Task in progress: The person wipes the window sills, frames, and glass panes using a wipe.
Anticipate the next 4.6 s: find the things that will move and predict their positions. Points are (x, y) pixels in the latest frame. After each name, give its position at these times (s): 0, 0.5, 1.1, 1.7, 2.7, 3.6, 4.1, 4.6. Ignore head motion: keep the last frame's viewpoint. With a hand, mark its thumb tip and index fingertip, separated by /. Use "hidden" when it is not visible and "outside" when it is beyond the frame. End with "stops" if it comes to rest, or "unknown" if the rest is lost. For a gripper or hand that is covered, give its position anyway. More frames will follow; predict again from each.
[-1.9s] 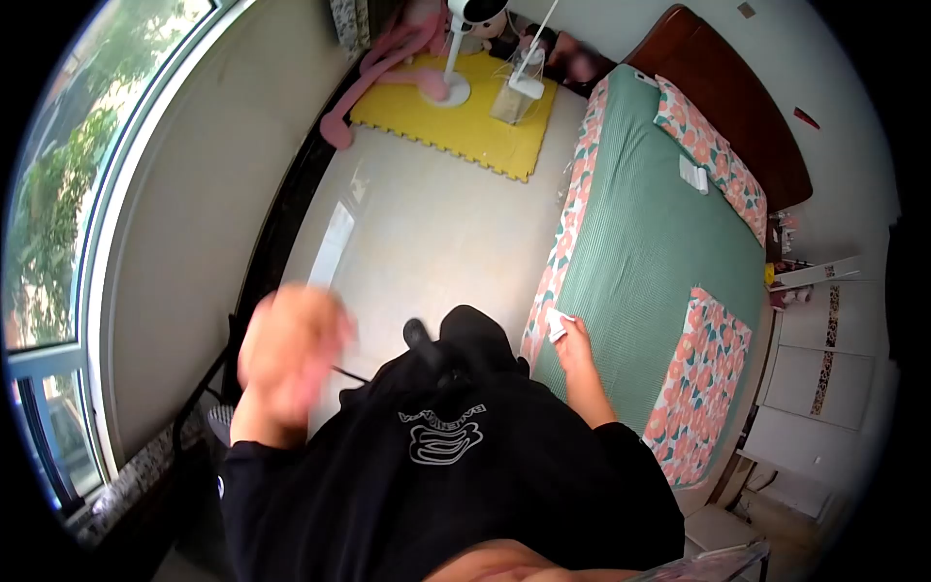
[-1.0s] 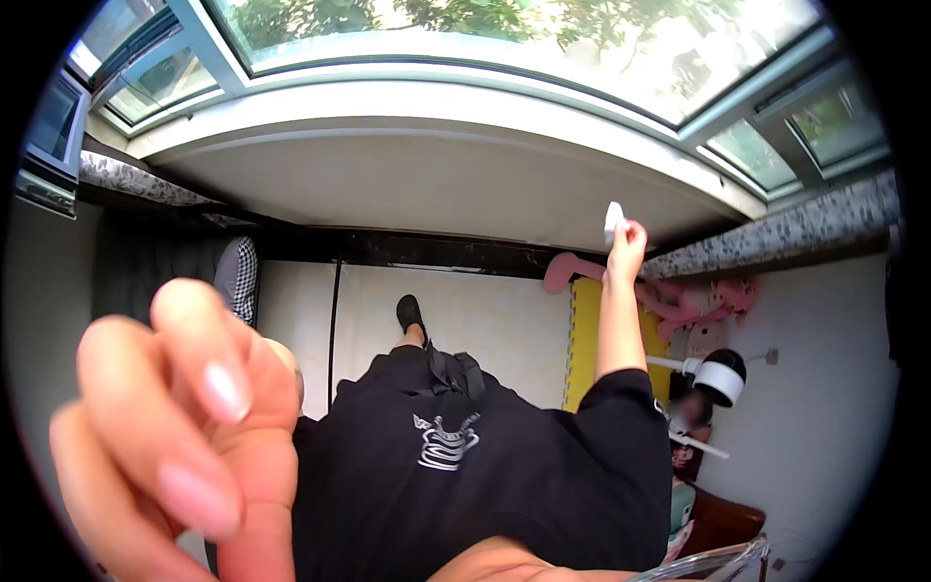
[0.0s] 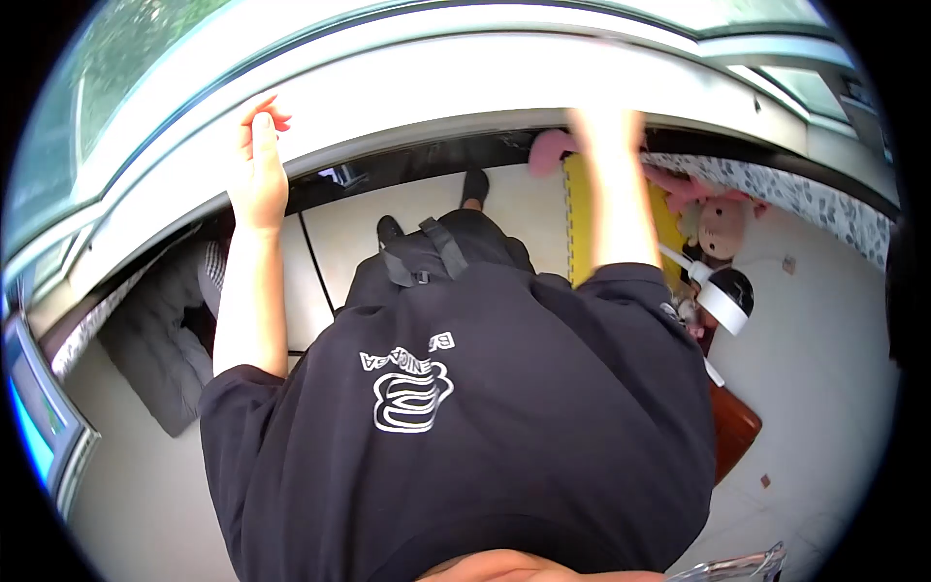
white wipe: (548, 55) (721, 96) (736, 109) (711, 72) (788, 123) (786, 132) (812, 134) (798, 120)
left hand: (264, 118)/(275, 94) (622, 331)/(819, 117) unknown
right hand: (588, 78)/(589, 69) (712, 100)/(712, 90) (725, 109)/(729, 105) (704, 94)/(701, 80) (784, 130)/(785, 120) (780, 133)/(780, 125) (815, 142)/(818, 136) (794, 130)/(798, 119)

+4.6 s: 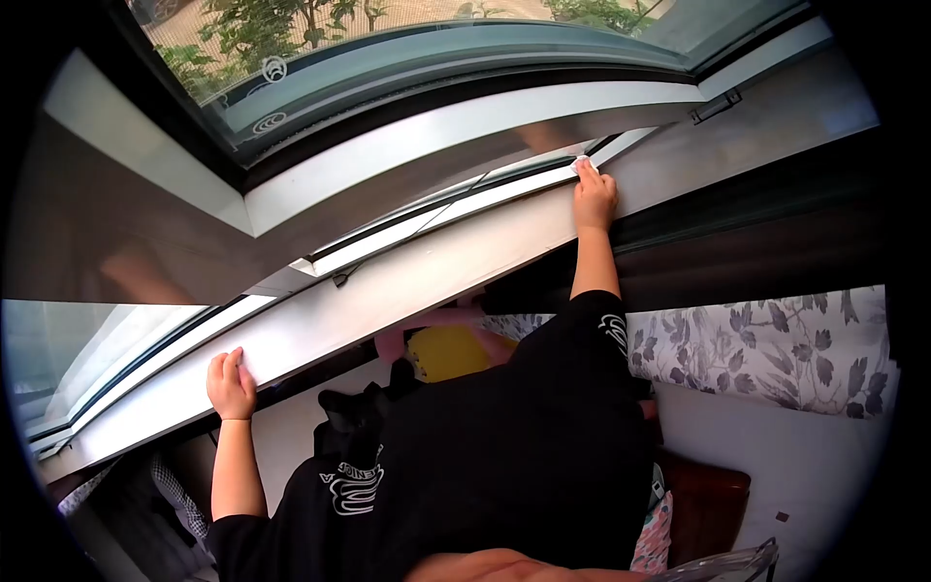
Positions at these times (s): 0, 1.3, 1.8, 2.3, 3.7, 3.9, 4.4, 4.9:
white wipe: (580, 164) (563, 165) (326, 260) (436, 251) (197, 354) (234, 327) (154, 374) (231, 324)
left hand: (240, 368)/(237, 350) (239, 373)/(235, 358) (236, 391)/(231, 378) (244, 397)/(239, 384) (136, 460)/(132, 454) stops
right hand: (582, 181)/(578, 163) (544, 194)/(547, 170) (342, 288)/(319, 277) (444, 271)/(441, 266) (206, 388)/(185, 366) (245, 366)/(225, 337) (180, 406)/(155, 383) (247, 365)/(220, 337)

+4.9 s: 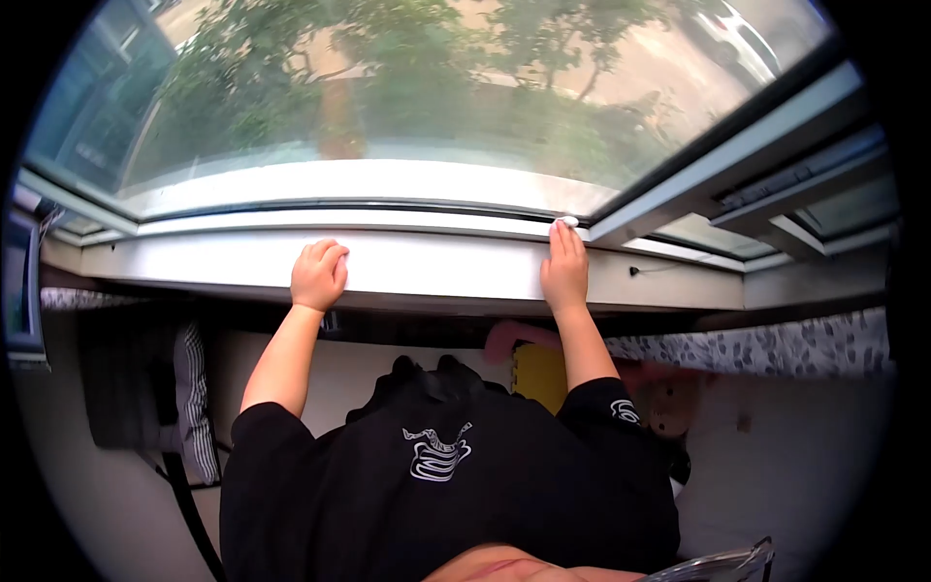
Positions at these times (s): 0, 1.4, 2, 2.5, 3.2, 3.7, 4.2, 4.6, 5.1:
white wipe: (566, 223) (245, 207) (224, 211) (145, 222) (146, 220) (151, 238) (177, 237) (126, 255) (226, 249)
left hand: (339, 258)/(343, 253) (249, 234)/(244, 216) (214, 237)/(219, 217) (147, 237)/(147, 225) (145, 240)/(148, 221) (145, 257)/(149, 240) (187, 263)/(178, 243) (138, 256)/(129, 253) (230, 283)/(224, 254)
right hand: (548, 256)/(550, 225) (266, 230)/(258, 202) (341, 278)/(335, 255) stops

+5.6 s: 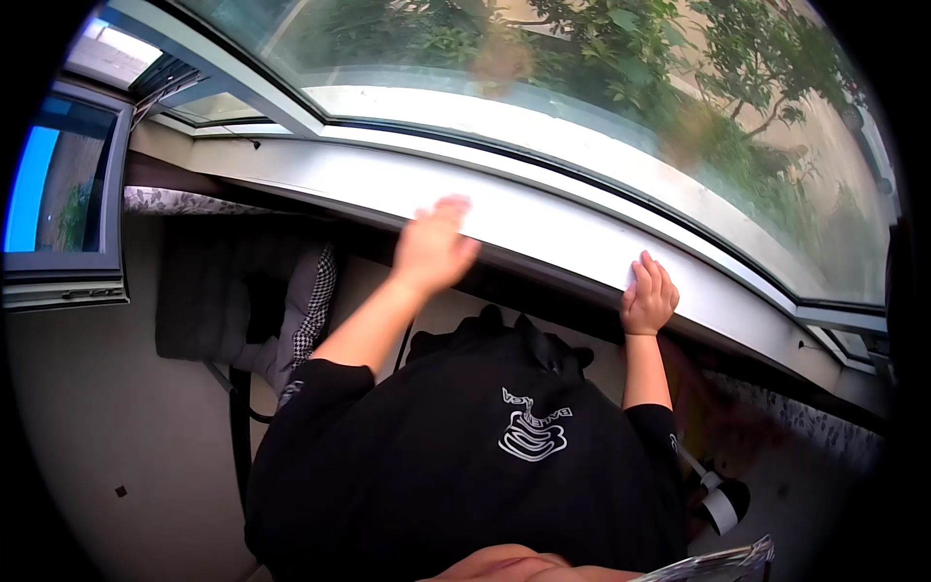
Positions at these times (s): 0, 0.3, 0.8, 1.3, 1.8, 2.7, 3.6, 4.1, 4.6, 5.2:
white wipe: (458, 204) (581, 256) (494, 236) (482, 229) (558, 199) (723, 307) (696, 265) (454, 195) (326, 165) (278, 143)
left hand: (472, 244)/(467, 207) (567, 285)/(578, 254) (475, 238)/(486, 228) (463, 234)/(474, 224) (564, 233)/(556, 204) (709, 323)/(716, 301) (688, 283)/(689, 261) (468, 210)/(454, 191) (341, 175)/(328, 163) (288, 149)/(279, 144)
right hand: (633, 283)/(637, 261) (637, 288)/(638, 271) (670, 285)/(671, 271) (667, 289)/(669, 273) (667, 289)/(669, 278) (734, 408)/(731, 399) (739, 368)/(732, 360) (693, 314)/(684, 308) (613, 274)/(609, 262) (617, 280)/(612, 264)

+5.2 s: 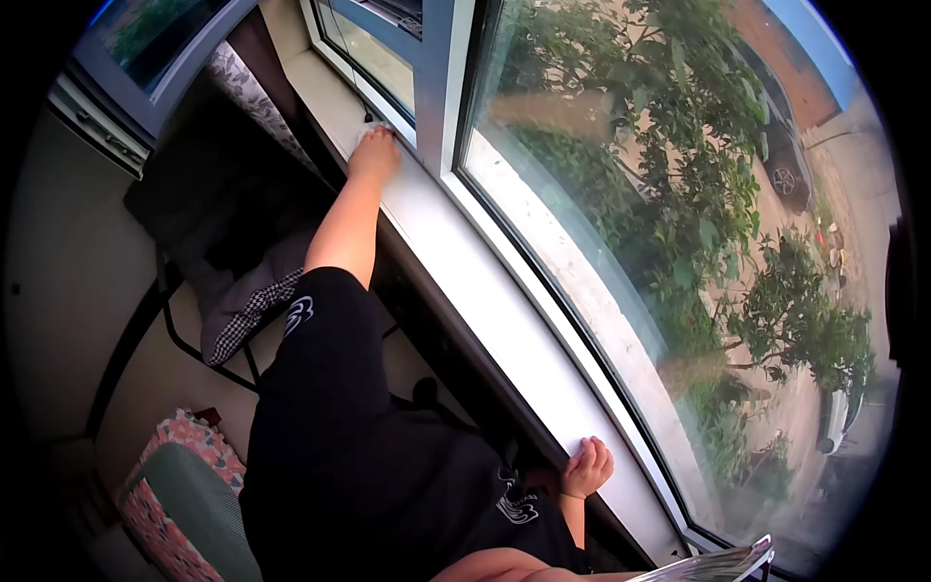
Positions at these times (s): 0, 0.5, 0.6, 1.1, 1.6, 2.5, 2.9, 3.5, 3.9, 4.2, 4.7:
white wipe: (387, 132) (507, 274) (547, 326) (631, 496) (649, 529) (694, 538) (724, 546) (735, 570) (769, 579) hidden (748, 581)
left hand: (392, 147)/(385, 133) (501, 299)/(507, 278) (534, 350)/(546, 330) (606, 510)/(622, 498) (637, 532)/(647, 529) (637, 478)/(641, 474) stops
right hand: (581, 453)/(586, 441) (577, 447)/(585, 435) (576, 448)/(583, 437) (609, 515)/(625, 498) (635, 541)/(655, 532) (692, 540)/(698, 538) (718, 548)/(727, 551) (727, 566)/(742, 574) (764, 577)/outside unknown

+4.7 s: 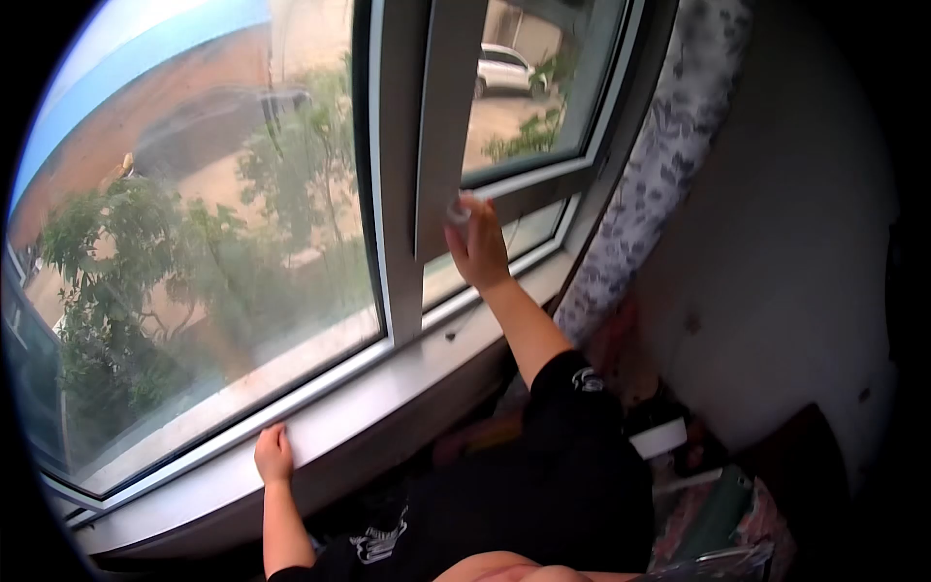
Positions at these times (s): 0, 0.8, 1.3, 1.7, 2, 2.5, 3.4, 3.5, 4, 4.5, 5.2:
white wipe: (458, 212) outside outside outside (230, 291) (115, 206) (166, 528) (169, 528) (159, 505) (174, 496) hidden
gray-framed window sash: (524, 95) (512, 28) (504, 34) (460, 48) hidden hidden hidden hidden hidden hidden hidden
left hand: (280, 433)/(282, 428) (282, 436)/(283, 431) (285, 434)/(285, 429) (285, 432)/(286, 426) (288, 431)/(289, 419) (223, 570)/(219, 561) unknown

